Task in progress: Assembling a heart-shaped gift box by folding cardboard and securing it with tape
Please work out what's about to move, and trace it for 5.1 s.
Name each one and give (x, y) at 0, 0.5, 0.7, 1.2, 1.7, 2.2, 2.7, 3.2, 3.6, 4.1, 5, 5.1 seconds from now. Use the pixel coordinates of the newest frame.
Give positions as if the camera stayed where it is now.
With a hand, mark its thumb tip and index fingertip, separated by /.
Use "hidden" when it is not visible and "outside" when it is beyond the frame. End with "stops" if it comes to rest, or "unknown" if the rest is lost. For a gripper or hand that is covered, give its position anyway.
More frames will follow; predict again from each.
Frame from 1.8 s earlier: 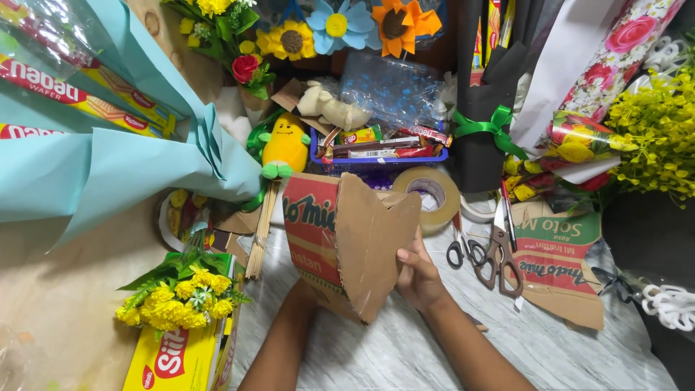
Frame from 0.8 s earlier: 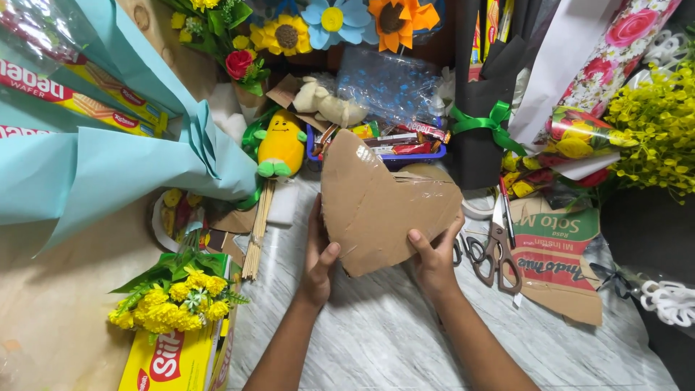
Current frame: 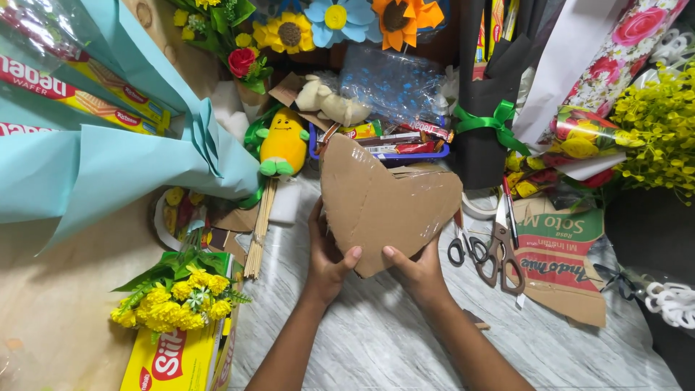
heart-shaped cardboard box: (386, 209) (376, 207) (376, 206) (368, 209) (388, 219) (392, 223) (396, 224) (395, 225) (398, 225) (396, 225) (381, 214) (377, 220)
left hand: (365, 248)/(321, 196) (351, 245)/(321, 199) (349, 244)/(322, 200) (338, 242)/(314, 199) (352, 256)/(326, 199) (359, 260)/(330, 199) (363, 266)/(331, 200) (364, 265)/(333, 200) (367, 267)/(335, 200) (364, 265)/(333, 201) (353, 252)/(313, 194) (323, 236)/(293, 189)
right hand: (383, 247)/(416, 207) (418, 231)/(436, 195) (412, 232)/(435, 200) (412, 232)/(433, 193) (455, 224)/(452, 183) (450, 216)/(451, 183) (447, 217)/(445, 185) (433, 221)/(443, 185) (426, 222)/(445, 189) (419, 227)/(445, 190) (400, 243)/(444, 193) (399, 244)/(439, 193)

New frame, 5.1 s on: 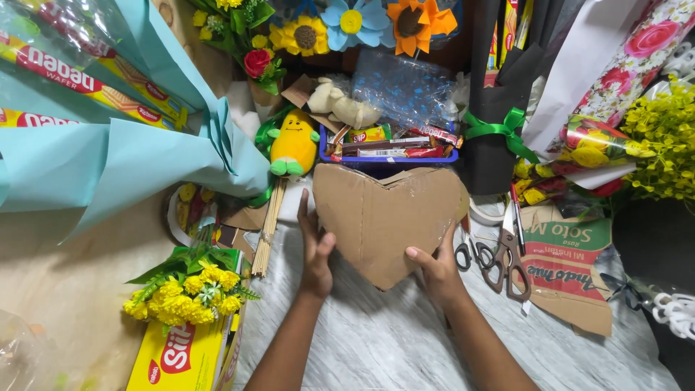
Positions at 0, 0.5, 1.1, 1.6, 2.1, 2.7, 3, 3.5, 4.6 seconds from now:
left hand: (335, 236)/(305, 190) (325, 210)/(309, 174) (328, 204)/(315, 156) (339, 182)/(335, 171) (346, 198)/(354, 187) (345, 193)/(349, 191) (346, 181)/(343, 172) (342, 187)/(349, 189) (343, 188)/(348, 191)
right hand: (408, 247)/(449, 197) (406, 245)/(426, 206) (409, 243)/(428, 206) (400, 249)/(431, 201) (402, 249)/(434, 199) (403, 249)/(441, 197) stops

